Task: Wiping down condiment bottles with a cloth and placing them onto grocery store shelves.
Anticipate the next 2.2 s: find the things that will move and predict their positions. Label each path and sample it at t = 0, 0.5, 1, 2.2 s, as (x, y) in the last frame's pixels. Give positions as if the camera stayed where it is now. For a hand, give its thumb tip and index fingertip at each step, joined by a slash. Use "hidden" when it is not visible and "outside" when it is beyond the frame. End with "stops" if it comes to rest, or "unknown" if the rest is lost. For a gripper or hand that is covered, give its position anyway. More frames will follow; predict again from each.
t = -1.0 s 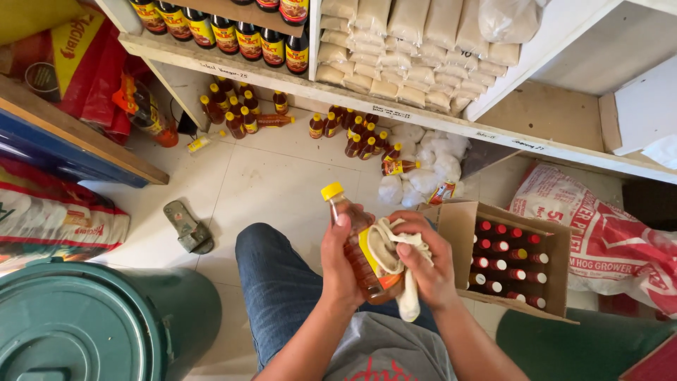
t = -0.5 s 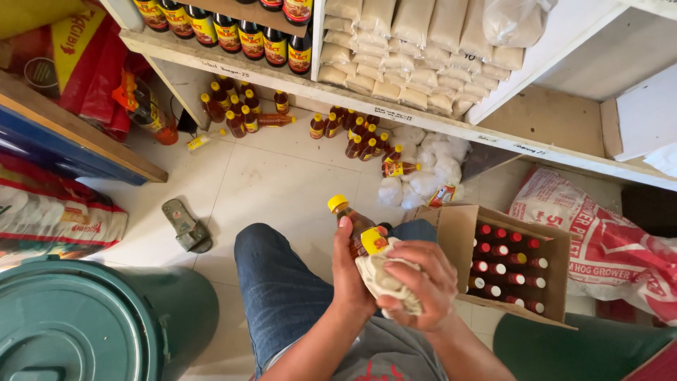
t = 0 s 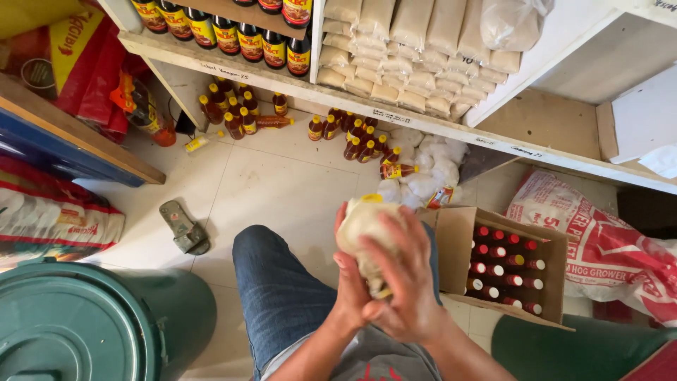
amber condiment bottle with yellow cap: (372, 254) (384, 287) (393, 246) (402, 239)
cream-white wiping cloth: (368, 233) (378, 248) (396, 219) (423, 237)
left hand: (345, 260)/(358, 206) (386, 284)/(402, 226) (410, 279)/(350, 196) (397, 268)/(362, 197)
right hand: (365, 300)/(362, 236) (374, 303)/(366, 246) (397, 194)/(387, 203) (404, 235)/(409, 217)

